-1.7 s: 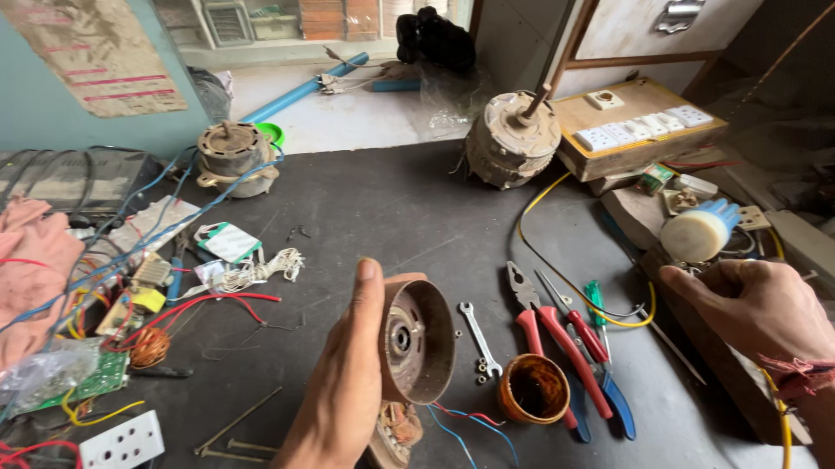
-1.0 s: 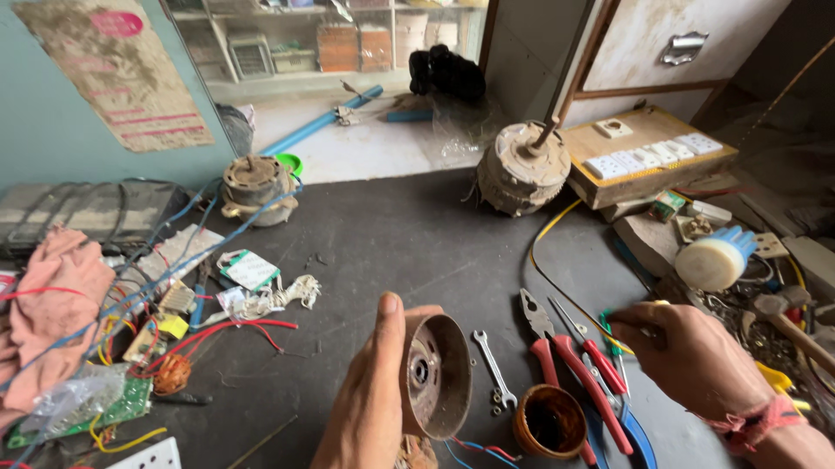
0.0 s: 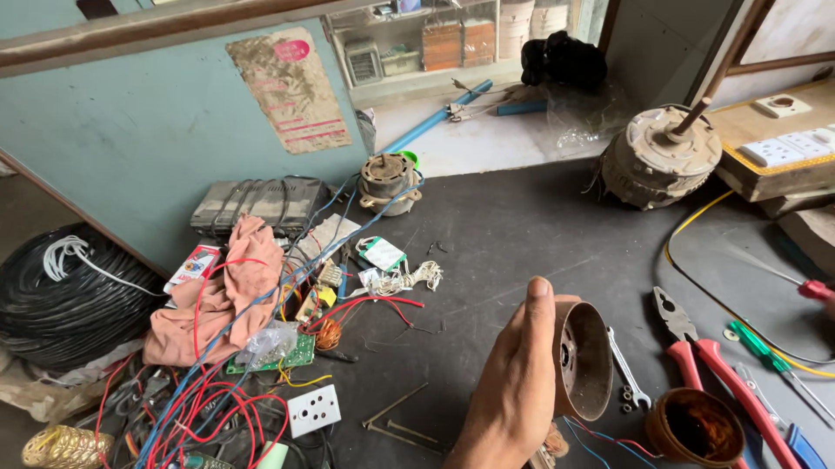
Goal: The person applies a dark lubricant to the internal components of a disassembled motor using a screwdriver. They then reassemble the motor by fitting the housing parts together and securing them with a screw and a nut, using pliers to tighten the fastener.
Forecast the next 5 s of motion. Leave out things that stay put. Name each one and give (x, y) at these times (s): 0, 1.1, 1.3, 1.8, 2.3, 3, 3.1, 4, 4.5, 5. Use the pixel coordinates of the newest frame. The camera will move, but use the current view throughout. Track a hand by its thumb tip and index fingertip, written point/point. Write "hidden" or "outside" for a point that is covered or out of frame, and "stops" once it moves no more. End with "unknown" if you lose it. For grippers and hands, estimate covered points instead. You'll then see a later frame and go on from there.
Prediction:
rusty metal motor housing cup: (583, 361) (600, 353) (588, 356) (585, 366) (581, 367) (584, 371) (585, 371) (587, 371) (590, 367) (591, 362)
red-handled screwdriver: (808, 288) (757, 375) (749, 371) (749, 316) (691, 337) (684, 341) (682, 341) (676, 349) (692, 344) (684, 341)
left hand: (530, 284)/(576, 312) (577, 317)/(563, 288) (541, 289)/(570, 306) (560, 331)/(549, 291) (524, 284)/(547, 315) (527, 287)/(555, 324) (527, 292)/(550, 319) (528, 289)/(557, 323) (528, 287)/(574, 323) (532, 281)/(576, 318)
right hand: (798, 300)/(767, 307) (754, 380)/(736, 368) (753, 378)/(733, 366) (827, 297)/(765, 307) (751, 315)/(718, 312) (742, 321)/(709, 319) (739, 322)/(706, 322) (732, 330)/(706, 329) (749, 328)/(723, 324) (740, 331)/(713, 328)

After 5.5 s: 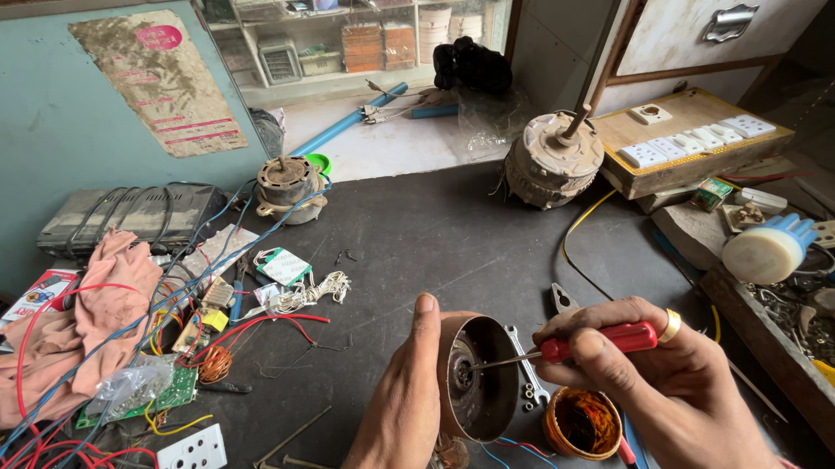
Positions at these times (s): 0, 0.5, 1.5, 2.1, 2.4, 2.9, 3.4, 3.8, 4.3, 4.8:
rusty metal motor housing cup: (479, 378) (481, 382) (420, 340) stops
red-handled screwdriver: (548, 352) (574, 337) (536, 371) (528, 375) (522, 378) (526, 377) (534, 381) (543, 419) (547, 454) (547, 456)
left hand: (429, 319)/(450, 321) (423, 305)/(474, 327) (335, 297)/(394, 307) (346, 300)/(390, 300) (345, 304)/(406, 303) (348, 301)/(399, 304) (344, 306)/(390, 301) (344, 305)/(400, 302) (345, 304)/(401, 304) (343, 308)/(388, 300)
right hand: (593, 344)/(573, 336) (618, 304)/(595, 321) (562, 340)/(547, 357) (551, 344)/(536, 362) (539, 343)/(532, 367) (543, 338)/(541, 362) (561, 353)/(552, 357) (569, 421)/(566, 404) outside outside

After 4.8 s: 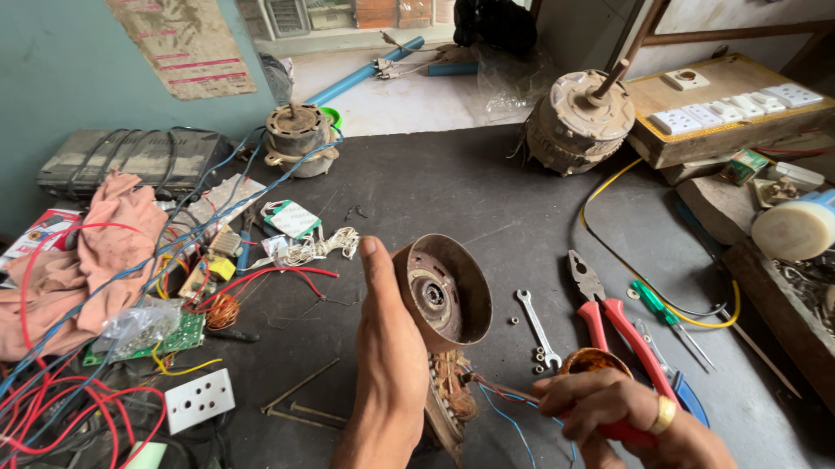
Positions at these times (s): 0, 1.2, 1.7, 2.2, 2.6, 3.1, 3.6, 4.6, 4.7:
rusty metal motor housing cup: (444, 290) (416, 267) (424, 271) (427, 269) stops
red-handled screwdriver: (561, 409) (559, 372) (569, 358) (561, 346) (553, 343) (556, 332) (554, 331) (557, 359) (556, 359)
left hand: (362, 247)/(404, 250) (348, 243)/(357, 227) (350, 243)/(391, 231) (357, 237)/(396, 230) (357, 236)/(397, 229) (358, 235)/(381, 227) (360, 235)/(391, 227) stops
right hand: (580, 436)/(583, 439) (594, 360)/(577, 338) (582, 354)/(582, 328) (564, 336)/(565, 335) (560, 331)/(560, 331) (565, 323)/(569, 318) (562, 332)/(565, 317) (560, 377)/(557, 335) (561, 376)/(557, 336)

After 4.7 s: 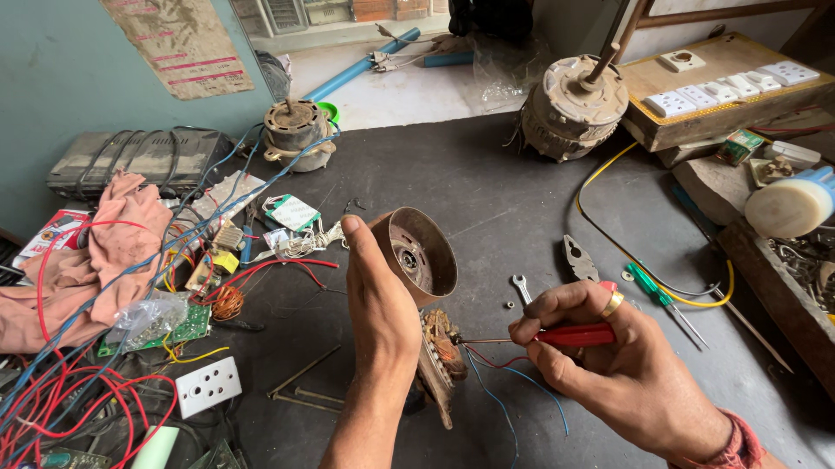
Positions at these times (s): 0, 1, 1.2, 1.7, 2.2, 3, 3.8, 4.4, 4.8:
rusty metal motor housing cup: (417, 255) (415, 255) (419, 258) (429, 262) (432, 274) stops
red-handled screwdriver: (540, 339) (543, 321) (541, 322) (539, 321) (543, 322) (541, 316) (540, 330) (530, 369) (530, 373)
left hand: (346, 225)/(378, 217) (344, 224)/(378, 217) (348, 227)/(385, 218) (355, 225)/(420, 225) (355, 236)/(423, 234) stops
right hand: (544, 355)/(541, 316) (553, 325)/(553, 304) (550, 323)/(550, 304) (545, 322)/(541, 291) (550, 306)/(548, 291) (553, 298)/(551, 296) (539, 332)/(544, 312) (524, 378)/(528, 360) (521, 381)/(527, 363)

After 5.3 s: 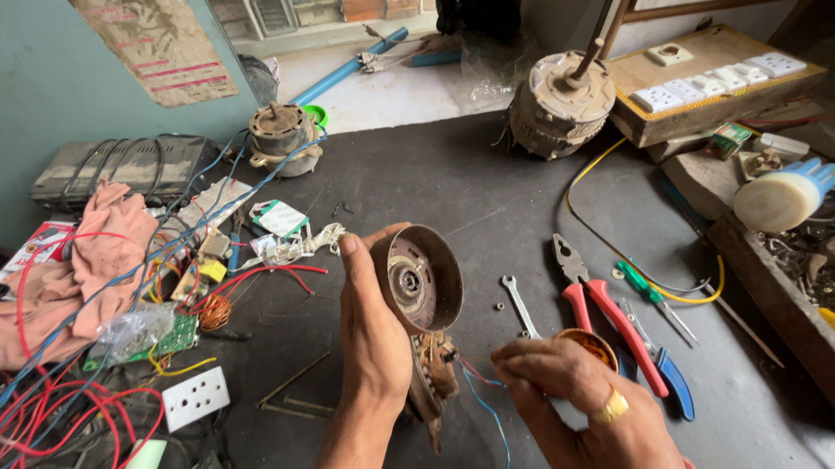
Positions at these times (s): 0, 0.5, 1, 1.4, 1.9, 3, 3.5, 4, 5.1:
rusty metal motor housing cup: (420, 279) (418, 278) (416, 276) (413, 278) (414, 279) (417, 272) (416, 275) (416, 278) (445, 278)
red-handled screwdriver: (517, 378) (504, 392) (504, 400) (503, 400) hidden (584, 309) (667, 288) (672, 301) (655, 287)
small orange jar of dark grease: (586, 353) (586, 353) (586, 353) (586, 353) (586, 353) (586, 353) (586, 353) (593, 358) (554, 345)
left hand: (341, 242)/(411, 238) (338, 242)/(409, 237) (337, 241)/(411, 237) (335, 242)/(410, 238) (335, 244)/(407, 239) (338, 240)/(409, 233) (335, 241)/(408, 236) (336, 242)/(409, 237) (420, 217)/(416, 245)
right hand: (506, 380)/(515, 367) (497, 403)/(505, 396) (496, 419)/(505, 419) (503, 408)/(504, 418) (517, 425)/(500, 426) (619, 295)/(610, 287) (698, 257)/(680, 268) (686, 271)/(685, 275) (693, 256)/(673, 254)

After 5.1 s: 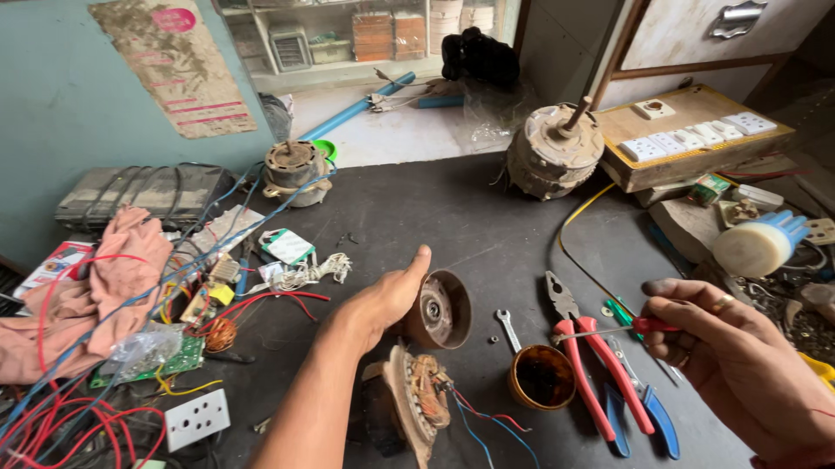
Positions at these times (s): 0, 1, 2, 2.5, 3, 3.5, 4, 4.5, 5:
red-handled screwdriver: (637, 326) (634, 337) (646, 333) (652, 348) (637, 349) (652, 359) (640, 355) (665, 343) (666, 284)
small orange jar of dark grease: (541, 378) (537, 370) (531, 361) (527, 358) (529, 360) (526, 360) (528, 362) (529, 362) (544, 267)
left hand: (418, 250)/(413, 275) (560, 403)/(479, 301) (561, 387)/(466, 295) (559, 384)/(464, 292) (561, 386)/(465, 296) (557, 385)/(462, 296) (558, 388)/(464, 295) (560, 389)/(472, 298) (573, 281)/(495, 227)
right hand: (671, 298)/(653, 295) (666, 308)/(645, 306) (688, 324)/(657, 291) (686, 340)/(662, 301) (672, 356)/(653, 310) (684, 373)/(662, 314) (673, 348)/(653, 308) (698, 327)/(677, 298) (711, 287)/(692, 280)

